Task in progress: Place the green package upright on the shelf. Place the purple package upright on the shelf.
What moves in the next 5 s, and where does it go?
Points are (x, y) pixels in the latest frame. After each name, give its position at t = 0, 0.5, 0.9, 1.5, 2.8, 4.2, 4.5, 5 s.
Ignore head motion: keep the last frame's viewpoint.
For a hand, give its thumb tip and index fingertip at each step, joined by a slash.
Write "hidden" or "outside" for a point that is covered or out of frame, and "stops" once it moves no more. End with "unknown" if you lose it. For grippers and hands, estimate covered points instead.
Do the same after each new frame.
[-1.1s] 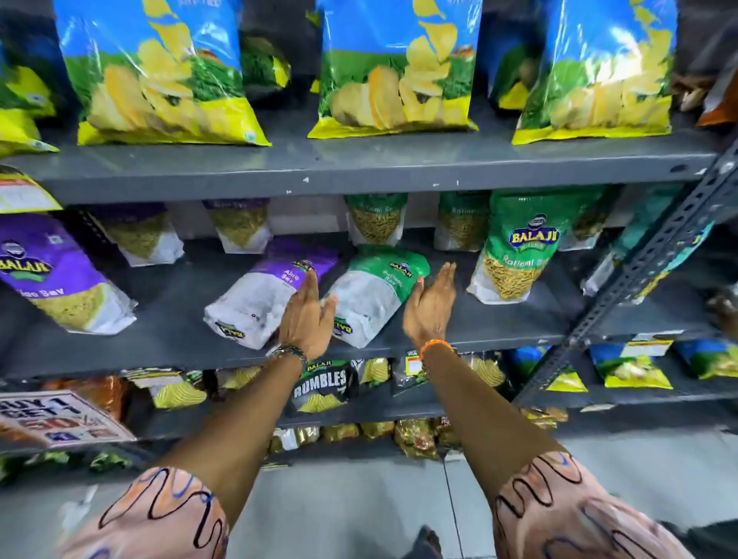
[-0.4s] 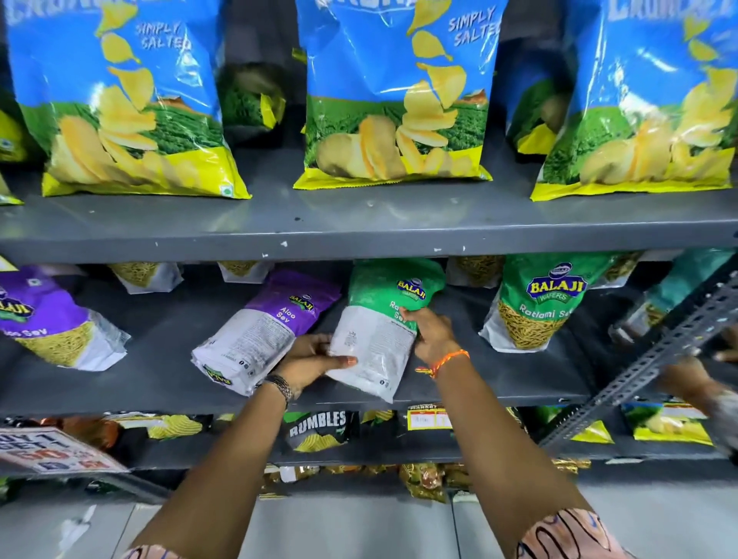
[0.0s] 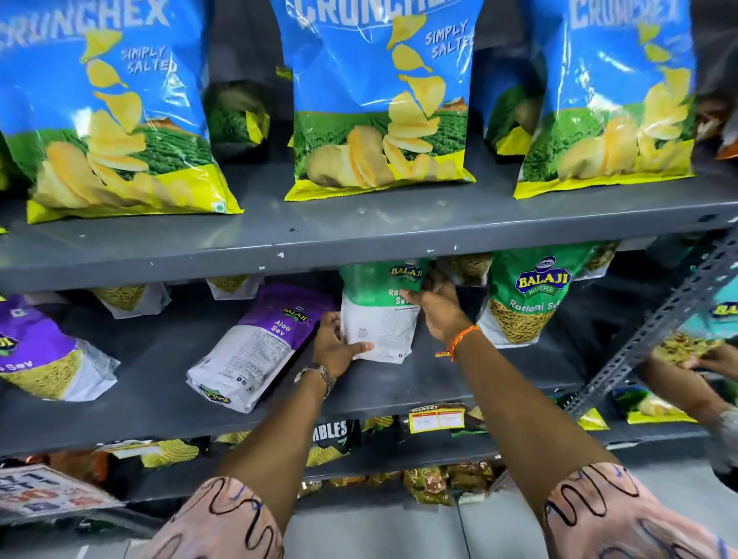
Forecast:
purple Balaji Aloo Sev pouch: (259, 348) (259, 348) (259, 348) (259, 348) (209, 321) (196, 322) (198, 321) (187, 341)
left hand: (371, 352)/(346, 324) (360, 325)/(354, 321) (378, 364)/(361, 344) (350, 308)/(362, 303) (186, 365)/(164, 343) (161, 360)/(151, 326) (201, 375)/(185, 334) (184, 412)/(172, 367)
right hand: (400, 300)/(406, 274) (404, 359)/(401, 320) (408, 320)/(397, 310) (415, 343)/(411, 303) (224, 328)/(229, 307) (231, 363)/(246, 328) (221, 355)/(221, 327) (207, 386)/(224, 356)

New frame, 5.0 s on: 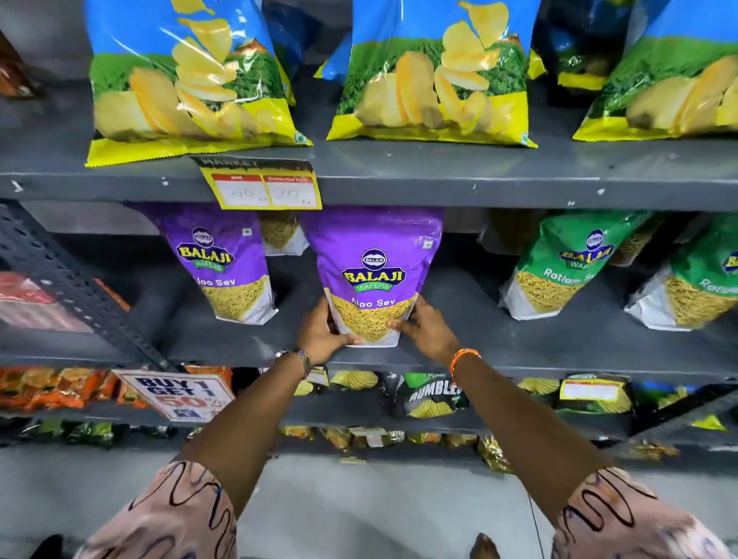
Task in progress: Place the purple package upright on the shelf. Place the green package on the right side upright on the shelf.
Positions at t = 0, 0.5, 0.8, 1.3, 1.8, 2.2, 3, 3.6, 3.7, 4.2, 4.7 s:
green Balaji Ratlami Sev pouch: (562, 265) (562, 265) (562, 265) (562, 265) (562, 265) (562, 265) (562, 265) (547, 258) (549, 263) (556, 287) (559, 293)
purple Balaji Aloo Sev pouch: (221, 264) (221, 264) (221, 264) (234, 263) (237, 286) (235, 282) (214, 314) stops
left hand: (361, 345)/(342, 303) (361, 354)/(337, 302) (263, 341)/(240, 315) (202, 294)/(206, 275) (191, 338)/(194, 311) (190, 334)/(195, 310) (427, 373)/(404, 329) (537, 309)/(517, 283) (531, 313)/(518, 291) (540, 344)/(520, 319) (539, 355)/(500, 314)
right hand: (387, 323)/(395, 299) (387, 336)/(397, 304) (384, 374)/(390, 358) (234, 312)/(260, 276) (233, 343)/(255, 304) (228, 339)/(245, 299) (553, 353)/(566, 334) (571, 306)/(571, 271) (569, 312)/(573, 276) (571, 340)/(580, 306) (605, 346)/(611, 303)

